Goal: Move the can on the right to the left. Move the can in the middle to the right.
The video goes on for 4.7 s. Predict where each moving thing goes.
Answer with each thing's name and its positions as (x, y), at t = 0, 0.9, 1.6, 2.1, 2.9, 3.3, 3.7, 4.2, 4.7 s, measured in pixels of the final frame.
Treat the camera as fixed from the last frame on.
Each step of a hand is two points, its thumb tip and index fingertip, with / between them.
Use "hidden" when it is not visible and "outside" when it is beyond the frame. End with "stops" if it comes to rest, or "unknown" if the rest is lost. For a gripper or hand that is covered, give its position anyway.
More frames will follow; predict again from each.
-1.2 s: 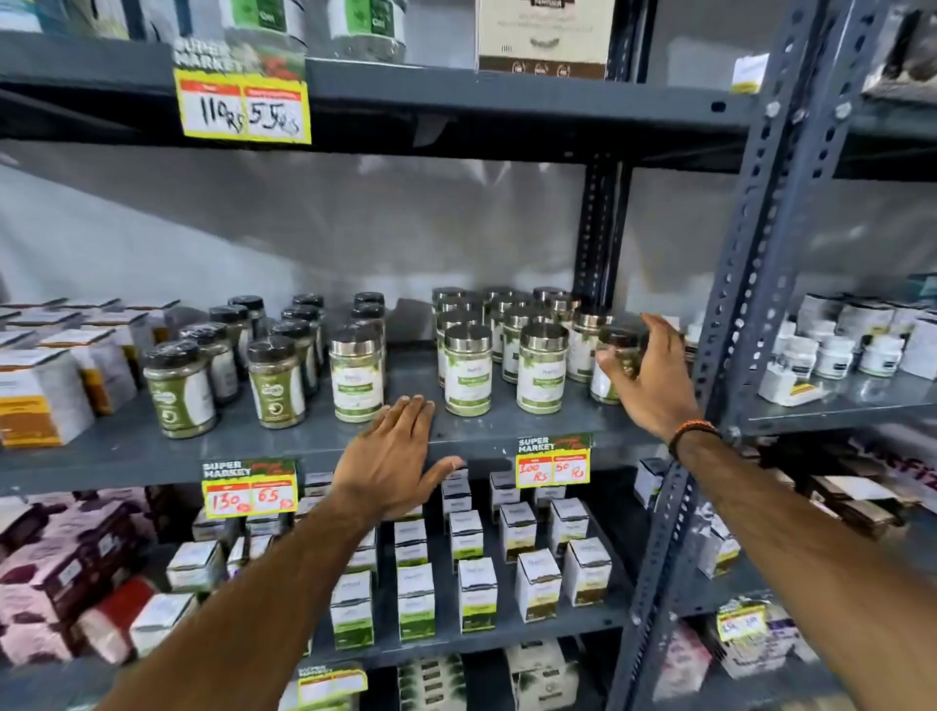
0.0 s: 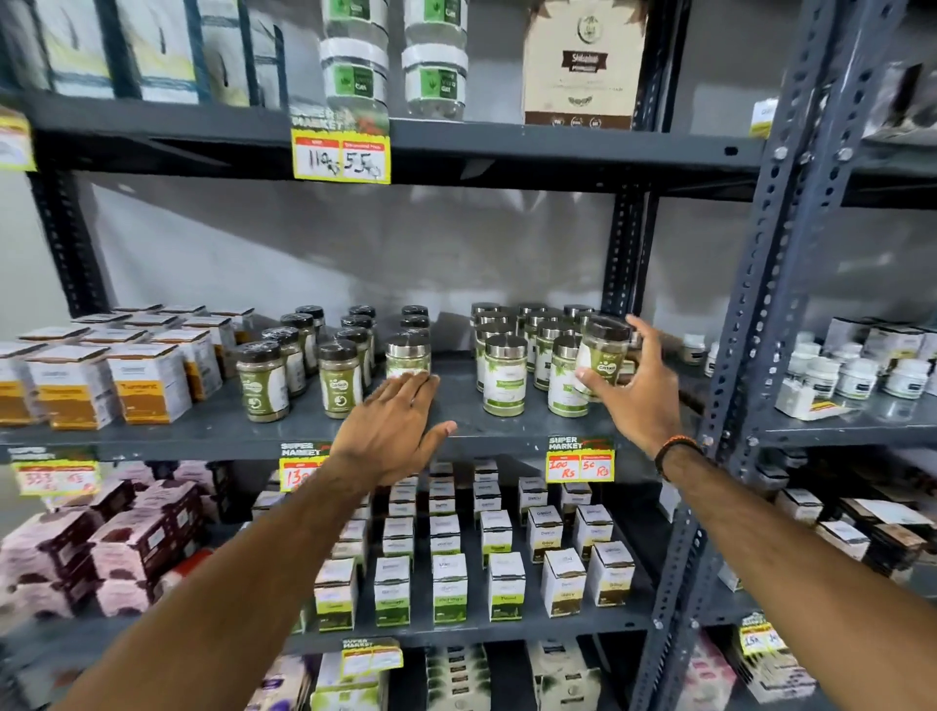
olive-green jar with black lid: (602, 353) (358, 391) stops
white-and-green can with silver lid: (408, 364) (408, 364) (408, 364) (408, 364) (443, 359) (577, 333) (656, 357) (643, 383) (638, 374)
left hand: (453, 419)/(431, 375) (247, 436)/(232, 407) (247, 438)/(234, 409) (247, 437)/(234, 408) (257, 396)/(233, 349) (442, 373)/(415, 330) (500, 420)/(470, 385) (500, 429)/(469, 401) (498, 429)/(468, 399)
right hand: (578, 372)/(627, 317) (341, 411)/(383, 351) (347, 425)/(379, 390) (396, 386)/(424, 325) (432, 382)/(454, 318) (564, 357)/(595, 288) (644, 378)/(674, 318) (633, 408)/(666, 342) (616, 407)/(643, 392)

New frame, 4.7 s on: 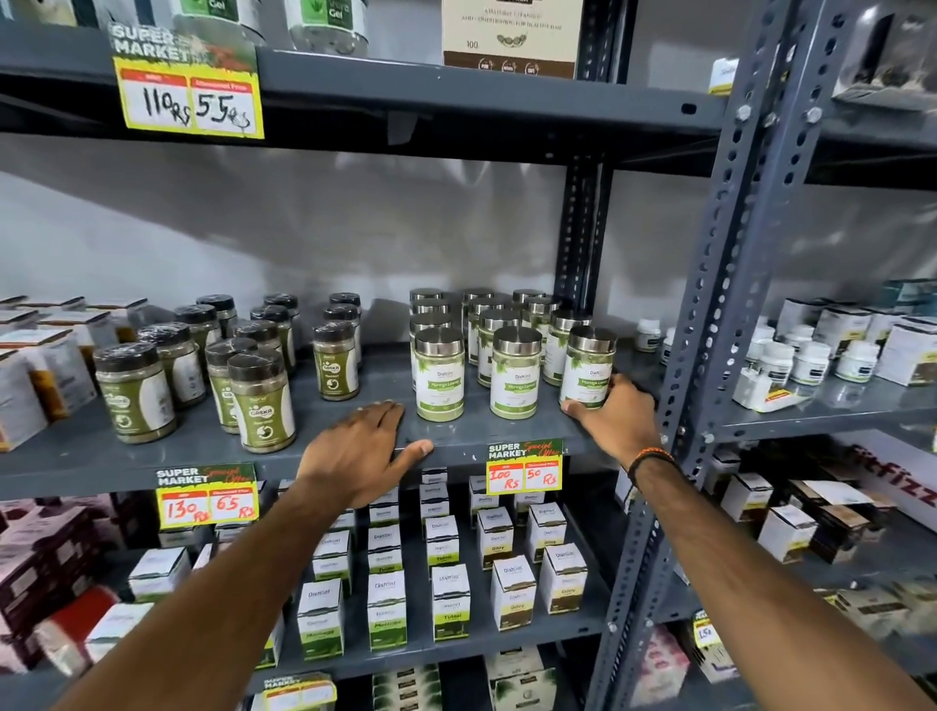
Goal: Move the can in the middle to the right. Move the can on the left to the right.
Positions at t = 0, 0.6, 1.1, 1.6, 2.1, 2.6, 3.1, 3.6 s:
olive-green jar with black lid: (262, 400) (262, 400) (262, 400) (262, 400) (249, 400) (302, 387) (325, 379) (328, 381)
left hand: (428, 439)/(397, 403) (430, 440)/(396, 408) (404, 424)/(375, 362) (96, 429)/(67, 386) (117, 460)/(99, 429) stops
right hand: (564, 406)/(594, 388) (564, 406)/(591, 389) (522, 401)/(548, 370) (247, 415)/(312, 362) (230, 433)/(291, 375) (285, 419)/(324, 384) (304, 420)/(339, 401) (311, 425)/(337, 403)

